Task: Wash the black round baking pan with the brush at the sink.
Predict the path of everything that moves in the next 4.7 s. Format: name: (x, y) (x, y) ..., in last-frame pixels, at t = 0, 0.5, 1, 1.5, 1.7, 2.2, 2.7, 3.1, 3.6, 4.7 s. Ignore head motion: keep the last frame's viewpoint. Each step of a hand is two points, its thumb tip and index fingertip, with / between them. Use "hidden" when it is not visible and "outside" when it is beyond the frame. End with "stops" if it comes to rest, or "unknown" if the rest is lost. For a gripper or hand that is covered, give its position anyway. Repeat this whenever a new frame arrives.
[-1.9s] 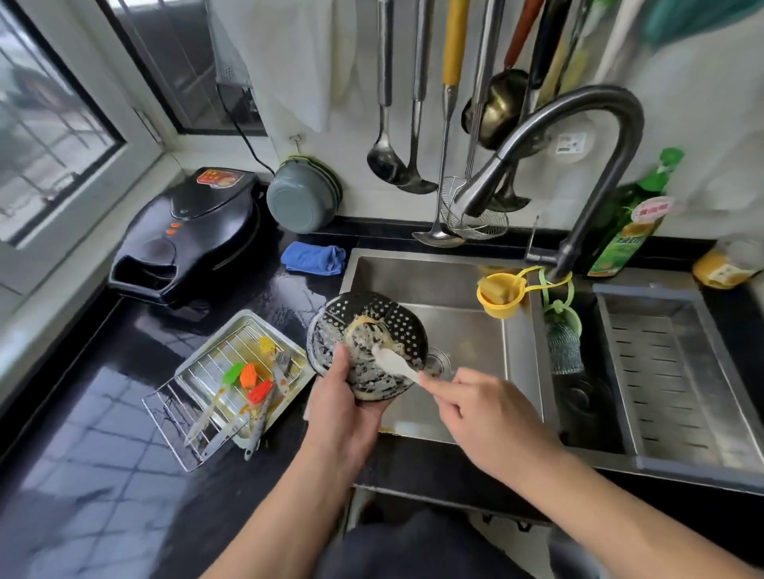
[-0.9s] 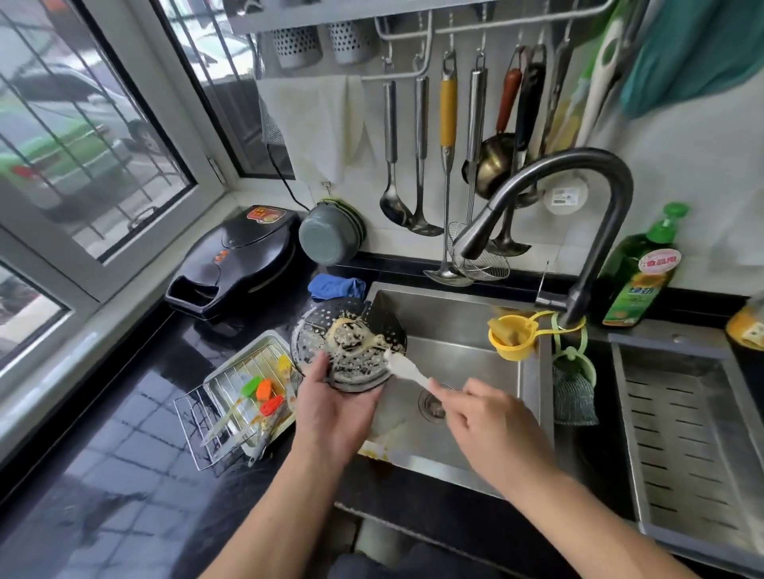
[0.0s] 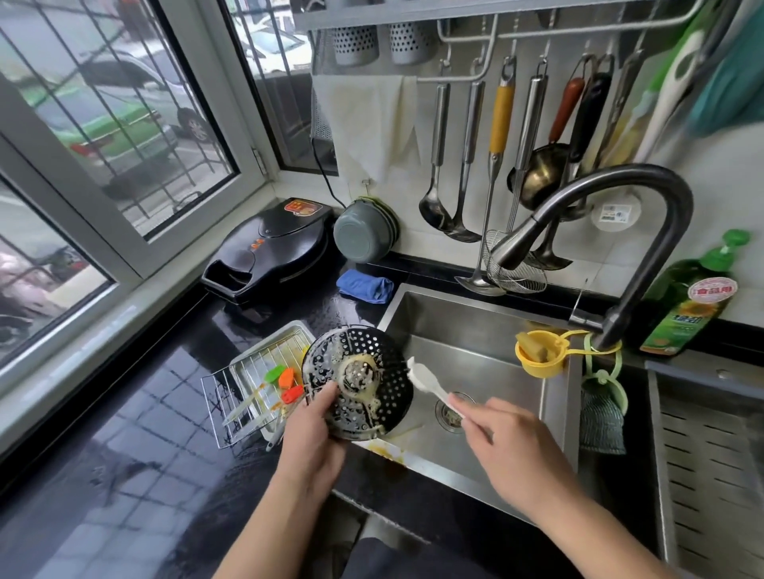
black round perforated baking pan: (358, 381) (378, 379) (376, 379) (374, 372) (366, 367) (356, 361) (363, 364) (379, 357) stops
small white scrubbing brush: (431, 386) (396, 414) (395, 418) (405, 395) (424, 373) (403, 378) (427, 361) (444, 357) (437, 358) (427, 378)
left hand: (340, 386)/(351, 376) (350, 382)/(359, 378) (347, 382)/(362, 376) (347, 374)/(366, 370) (341, 371)/(363, 363) (331, 368)/(351, 360) (341, 370)/(357, 362) (354, 360)/(370, 351) (361, 361)/(374, 351) (354, 361)/(369, 353)
right hand: (464, 414)/(446, 385) (443, 439)/(413, 411) (444, 447)/(414, 420) (448, 425)/(423, 397) (461, 413)/(441, 382) (433, 429)/(417, 394) (456, 404)/(444, 370) (470, 393)/(459, 363) (464, 395)/(449, 366) (461, 423)/(447, 388)

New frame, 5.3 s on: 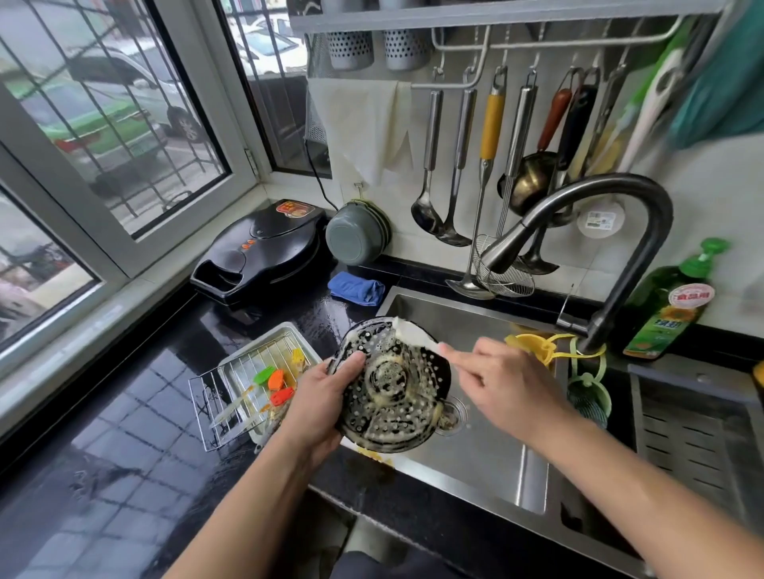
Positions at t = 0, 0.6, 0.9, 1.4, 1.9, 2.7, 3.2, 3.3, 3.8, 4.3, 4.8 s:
black round perforated baking pan: (389, 382) (379, 385) (378, 385) (372, 380) (357, 374) (356, 375) (392, 388) (386, 385) (392, 390) (365, 368) (363, 365)
small white scrubbing brush: (418, 338) (424, 341) (420, 340) (433, 344) (419, 383) (430, 372) (424, 335) (432, 342) (416, 360) (424, 375) (390, 410)
left hand: (365, 359)/(376, 368) (353, 362)/(365, 370) (352, 361)/(364, 368) (346, 358)/(359, 365) (332, 356)/(352, 360) (330, 355)/(348, 357) (366, 365)/(379, 370) (361, 363)/(374, 368) (367, 366)/(380, 372) (340, 360)/(357, 360) (347, 369)/(361, 364)
right hand: (462, 365)/(437, 342) (462, 378)/(444, 347) (460, 371)/(442, 342) (473, 375)/(455, 345) (461, 415)/(436, 386) (469, 402)/(450, 374) (461, 368)/(441, 343) (468, 379)/(449, 352) (458, 391)/(436, 363) (455, 417)/(441, 383) (421, 449)/(406, 416)

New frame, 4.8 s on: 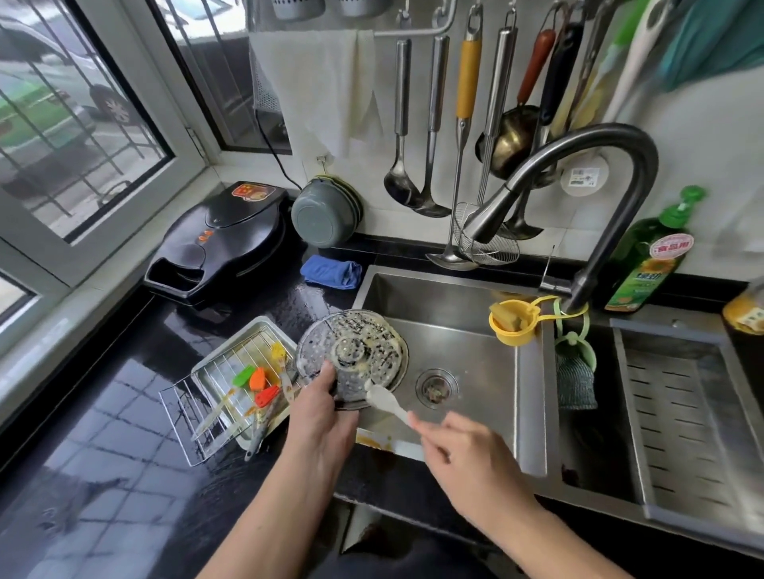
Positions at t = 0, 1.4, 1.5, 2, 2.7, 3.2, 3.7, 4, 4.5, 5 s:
black round perforated baking pan: (352, 356) (357, 448) (358, 448) (359, 445) (361, 449) (359, 448) (360, 449) (359, 449) (362, 451) (363, 441)
small white scrubbing brush: (388, 402) (356, 413) (334, 427) (331, 430) (356, 438) (369, 414) (371, 414) (381, 413) (362, 405) (327, 423)
left hand: (336, 363)/(350, 355) (340, 502)/(352, 462) (343, 501)/(352, 460) (353, 496)/(353, 459) (363, 505)/(348, 460) (360, 500)/(353, 458) (357, 497)/(353, 466) (359, 501)/(356, 457) (346, 516)/(351, 463) (340, 526)/(357, 472)
right hand: (425, 438)/(407, 406) (363, 455)/(361, 418) (349, 469)/(348, 426) (349, 470)/(345, 431) (373, 488)/(373, 441) (374, 466)/(376, 425) (369, 459)/(380, 422) (382, 464)/(390, 422) (385, 444)/(376, 406) (350, 445)/(345, 428)

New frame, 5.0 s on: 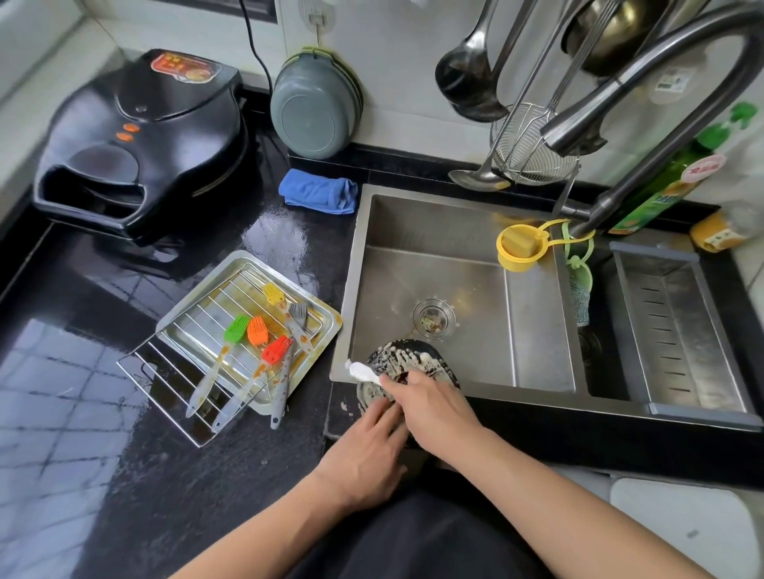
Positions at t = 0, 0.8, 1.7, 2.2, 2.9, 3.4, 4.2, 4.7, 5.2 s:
black round perforated baking pan: (406, 387) (420, 387) (421, 387) (421, 387) (420, 387) (420, 384) (438, 383) (434, 376) (445, 389)
small white scrubbing brush: (366, 374) (392, 377) (390, 386) (388, 367) (424, 355) (407, 374) (426, 389) (432, 381) (445, 399)
left hand: (401, 475)/(405, 419) (395, 444)/(410, 426) (387, 464)/(411, 430) (388, 455)/(418, 420) (394, 449)/(420, 411) (406, 433)/(418, 414) (409, 393)/(387, 384) (416, 402)/(398, 354) (410, 409)/(394, 367)
right hand: (403, 394)/(387, 375) (435, 409)/(409, 371) (432, 416)/(410, 378) (429, 408)/(409, 364) (453, 409)/(442, 360) (449, 412)/(426, 373) (455, 424)/(440, 392) (469, 426)/(450, 384) (479, 438)/(458, 400)

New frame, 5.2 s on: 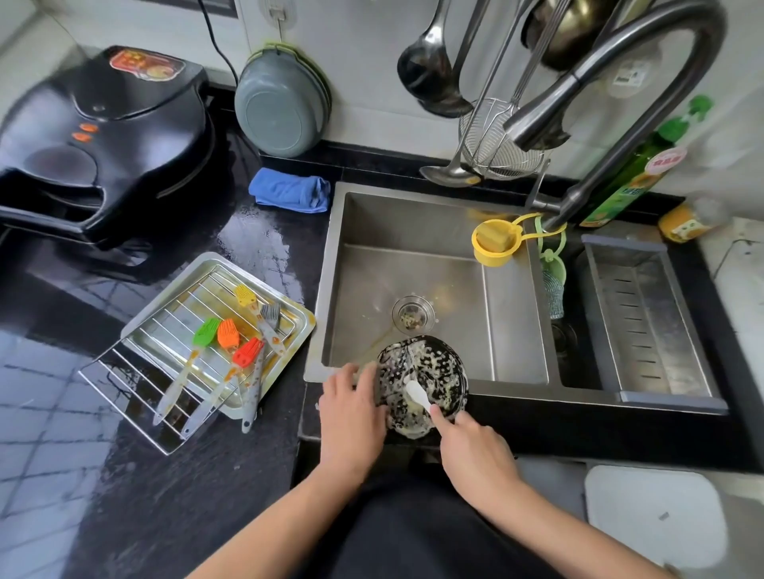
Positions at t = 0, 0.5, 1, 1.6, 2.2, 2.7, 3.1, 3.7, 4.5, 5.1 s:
black round perforated baking pan: (419, 386) (411, 394) (416, 397) (405, 377) (406, 377) (405, 382) (404, 384) (401, 386) (404, 385) (407, 400)
small white scrubbing brush: (419, 395) (415, 406) (416, 406) (439, 411) (426, 399) (428, 400) (373, 358) (410, 347) (419, 358) (417, 359)
left hand: (384, 407)/(368, 365) (379, 399)/(378, 410) (384, 401)/(376, 408) (376, 400)/(367, 405) (387, 406)/(371, 406) (380, 396)/(370, 400) (373, 427)/(360, 414) (376, 419)/(368, 413) (370, 413)/(364, 414) (374, 394)/(349, 388)
right hand: (453, 433)/(433, 396) (444, 441)/(426, 409) (450, 443)/(430, 406) (471, 445)/(456, 410) (465, 444)/(443, 401) (473, 450)/(450, 415) (409, 391)/(392, 353) (438, 380)/(427, 349) (447, 391)/(435, 358) (450, 399)/(431, 361)

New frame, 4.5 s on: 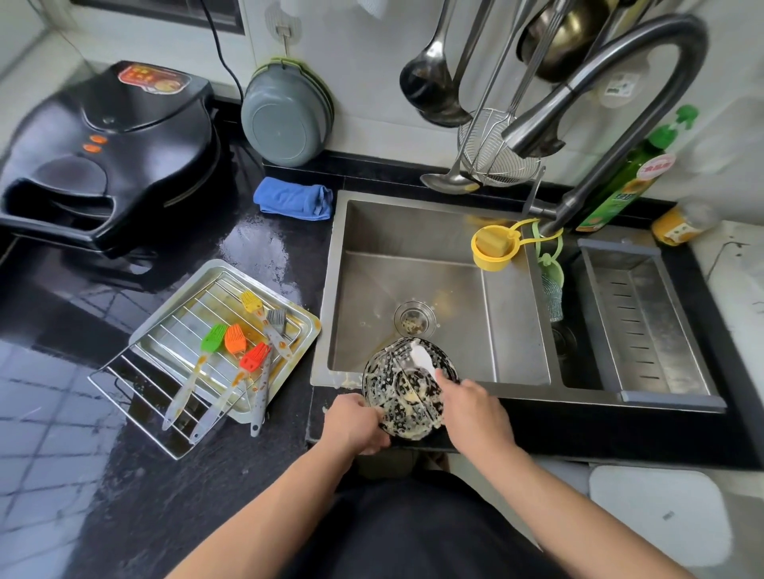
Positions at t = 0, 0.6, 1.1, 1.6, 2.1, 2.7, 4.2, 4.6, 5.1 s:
black round perforated baking pan: (409, 387) (413, 402) (413, 398) (414, 399) (413, 397) (414, 405) (415, 405) (424, 406) (430, 401)
small white scrubbing brush: (424, 361) (422, 361) (385, 379) (415, 372) (418, 346) (399, 352) (455, 386) (411, 370) (433, 394)
left hand: (376, 415)/(371, 416) (380, 396)/(356, 391) (389, 418)/(374, 387) (390, 416)/(376, 385) (388, 417)/(381, 375) (393, 432)/(379, 377) (398, 433)/(381, 374) (381, 459)/(399, 421) (385, 462)/(405, 421)
right hand: (452, 393)/(439, 360) (455, 400)/(436, 363) (422, 413)/(399, 376) (461, 401)/(432, 366) (438, 397)/(433, 352) (437, 387)/(415, 353) (475, 426)/(466, 391) (460, 409)/(429, 367) (476, 435)/(450, 395)

